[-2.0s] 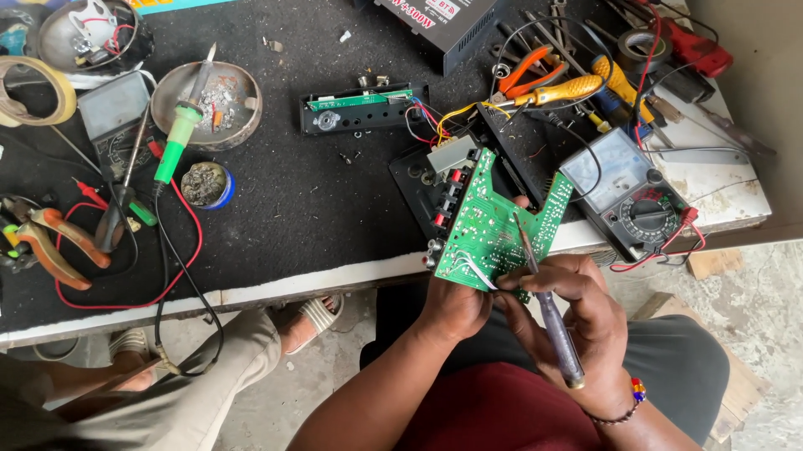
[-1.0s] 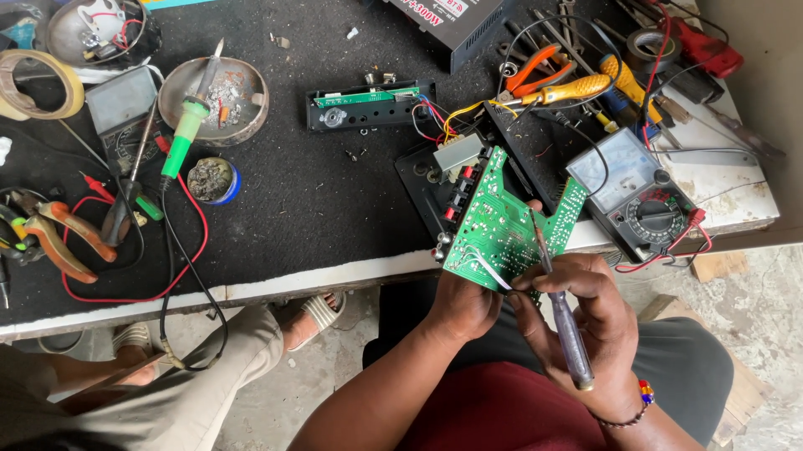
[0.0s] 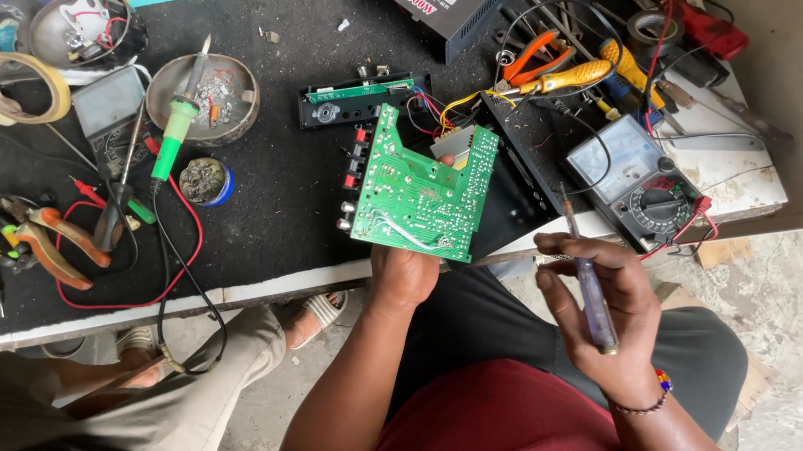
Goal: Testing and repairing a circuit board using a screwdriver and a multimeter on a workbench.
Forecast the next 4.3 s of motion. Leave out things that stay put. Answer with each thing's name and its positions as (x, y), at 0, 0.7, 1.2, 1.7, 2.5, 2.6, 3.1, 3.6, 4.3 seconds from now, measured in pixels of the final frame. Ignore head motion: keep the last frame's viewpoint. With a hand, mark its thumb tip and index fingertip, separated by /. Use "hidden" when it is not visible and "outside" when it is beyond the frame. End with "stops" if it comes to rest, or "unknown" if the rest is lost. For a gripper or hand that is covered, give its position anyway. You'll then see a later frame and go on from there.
green amplifier circuit board: (420, 194) (481, 204) (492, 213) (486, 215) (488, 205) (507, 207) (495, 222) (490, 215) (461, 191)
clear purple tester screwdriver: (587, 276) (561, 288) (573, 289) (579, 290) (591, 294) (609, 285) (601, 268) (614, 264) (695, 239)
left hand: (409, 199)/(427, 160) (460, 230)/(479, 234) (476, 239)/(495, 228) (471, 238)/(488, 226) (469, 230)/(476, 201) (465, 222)/(470, 195) (471, 225)/(471, 205) (408, 210)/(377, 154) (393, 190)/(402, 189)
right hand: (544, 278)/(567, 254) (510, 291)/(542, 273) (531, 282)/(558, 273) (532, 285)/(562, 275) (549, 293)/(571, 273) (567, 303)/(590, 261) (552, 270)/(580, 241) (580, 267)/(592, 231) (652, 234)/(675, 201)

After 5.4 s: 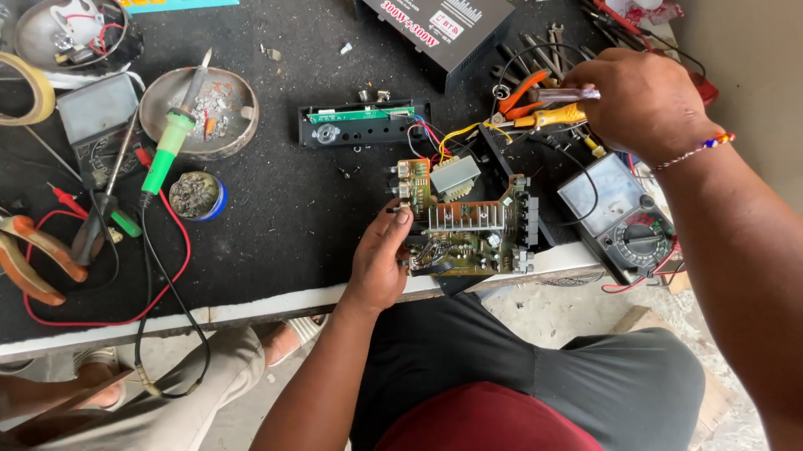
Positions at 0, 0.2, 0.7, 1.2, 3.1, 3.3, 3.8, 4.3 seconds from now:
green amplifier circuit board: (467, 225) (469, 225) (470, 221) (475, 228) (464, 208) (465, 209) (461, 217) (462, 228)
left hand: (403, 214)/(416, 208) (407, 223)/(414, 214) (411, 217)/(415, 199) (411, 221)/(427, 206) (404, 206)/(421, 184) (403, 208)/(420, 185) (396, 212)/(409, 199) (397, 206)/(402, 223)
right hand: (585, 96)/(566, 88) (575, 90)/(556, 84) (584, 98)/(566, 73) (546, 235)/(553, 204) (764, 410)/(770, 347) (687, 315)/(698, 275) (541, 257)/(547, 235) (536, 265)/(541, 239)

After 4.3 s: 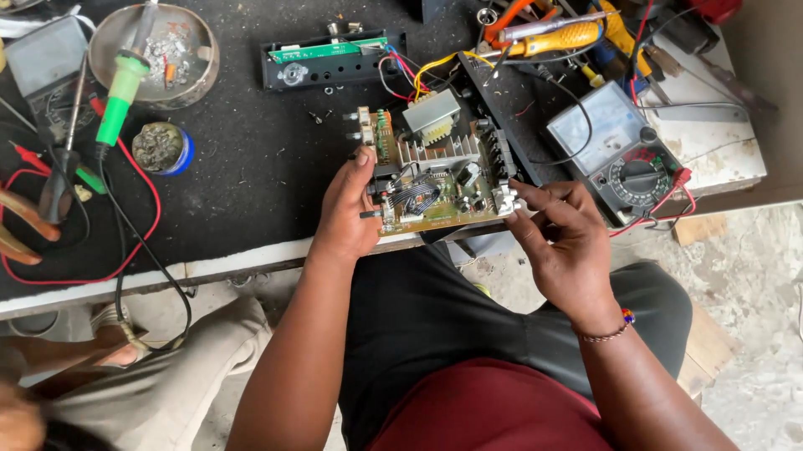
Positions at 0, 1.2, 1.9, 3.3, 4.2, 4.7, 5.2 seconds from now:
clear purple tester screwdriver: (540, 26) (540, 26) (513, 37) (558, 249) (539, 236) (527, 233) (516, 229)
left hand: (365, 151)/(372, 170) (385, 165)/(411, 151) (384, 162)/(411, 149) (388, 172)/(404, 148) (394, 181)/(403, 149) (396, 186)/(402, 152) (404, 186)/(403, 150)
right hand: (514, 209)/(519, 181) (593, 26)/(594, 9) (520, 27)/(509, 19) (600, 255)/(579, 246) (549, 256)/(557, 247) (537, 257)/(548, 249) (527, 253)/(534, 247)

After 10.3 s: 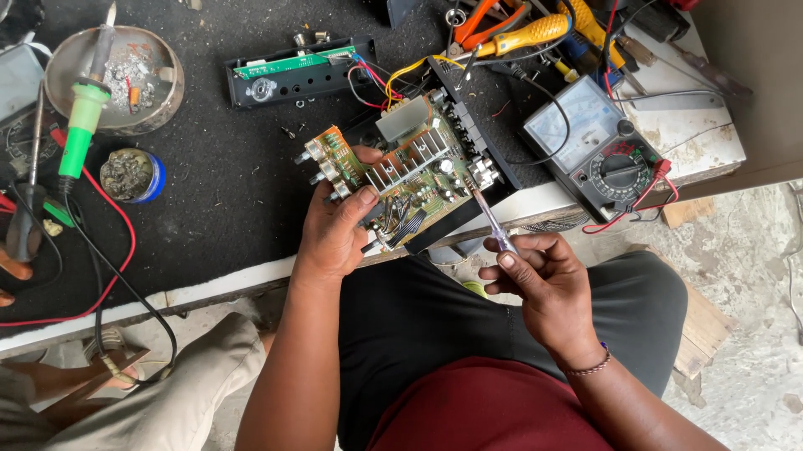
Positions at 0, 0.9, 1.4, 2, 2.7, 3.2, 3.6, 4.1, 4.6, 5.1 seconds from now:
green amplifier circuit board: (405, 173) (408, 172) (405, 172) (407, 171) (401, 172) (406, 177) (413, 184) (419, 185) (423, 191) (430, 191)
clear purple tester screwdriver: (496, 228) (497, 231) (496, 231) (496, 230) (587, 223) (547, 190) (546, 197) (537, 200) (542, 201) (552, 199)
left hand: (384, 188)/(376, 156) (380, 193)/(374, 163) (382, 191)/(377, 157) (380, 194)/(375, 160) (365, 186)/(369, 153) (366, 189)/(372, 148) (373, 198)/(379, 156) (378, 203)/(380, 162) (385, 205)/(383, 164) (382, 198)/(387, 154)
right hand: (506, 258)/(514, 246) (497, 262)/(510, 249) (497, 263)/(512, 251) (497, 265)/(512, 255) (566, 262)/(578, 223) (503, 216)/(523, 203) (500, 226)/(521, 210) (500, 235)/(512, 210) (507, 234)/(517, 209) (516, 231)/(528, 209)

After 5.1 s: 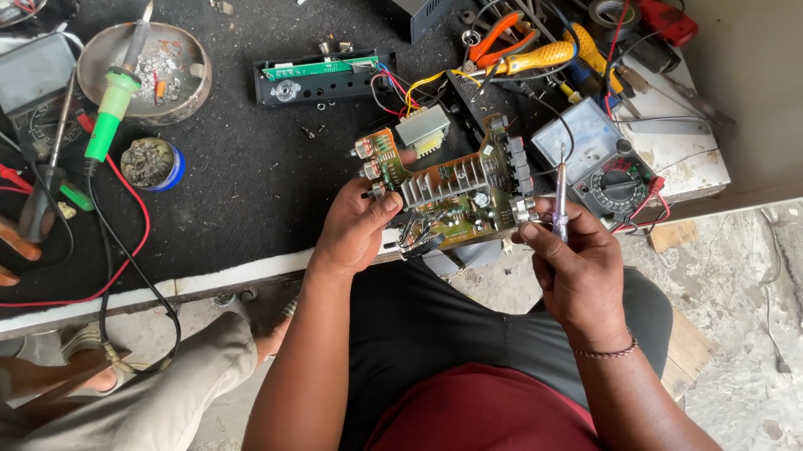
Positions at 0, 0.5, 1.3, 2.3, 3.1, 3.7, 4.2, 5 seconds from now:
green amplifier circuit board: (447, 192) (440, 215) (435, 228) (431, 231) (442, 224) (458, 173) (452, 174) (447, 202)
clear purple tester screwdriver: (560, 205) (577, 240) (538, 268) (531, 268) (552, 244) (575, 157) (570, 166) (589, 284)
left hand: (402, 195)/(408, 155) (412, 228)/(404, 147) (398, 220)/(384, 145) (384, 221)/(384, 152) (394, 214)/(398, 163) (395, 201)/(398, 198) (388, 193)/(397, 190) (383, 191)/(388, 189)
right hand: (526, 234)/(536, 214) (522, 256)/(539, 242) (508, 275)/(531, 263) (505, 280)/(527, 264) (521, 266)/(540, 250) (547, 187)/(561, 173) (553, 195)/(562, 180) (571, 301)/(576, 295)

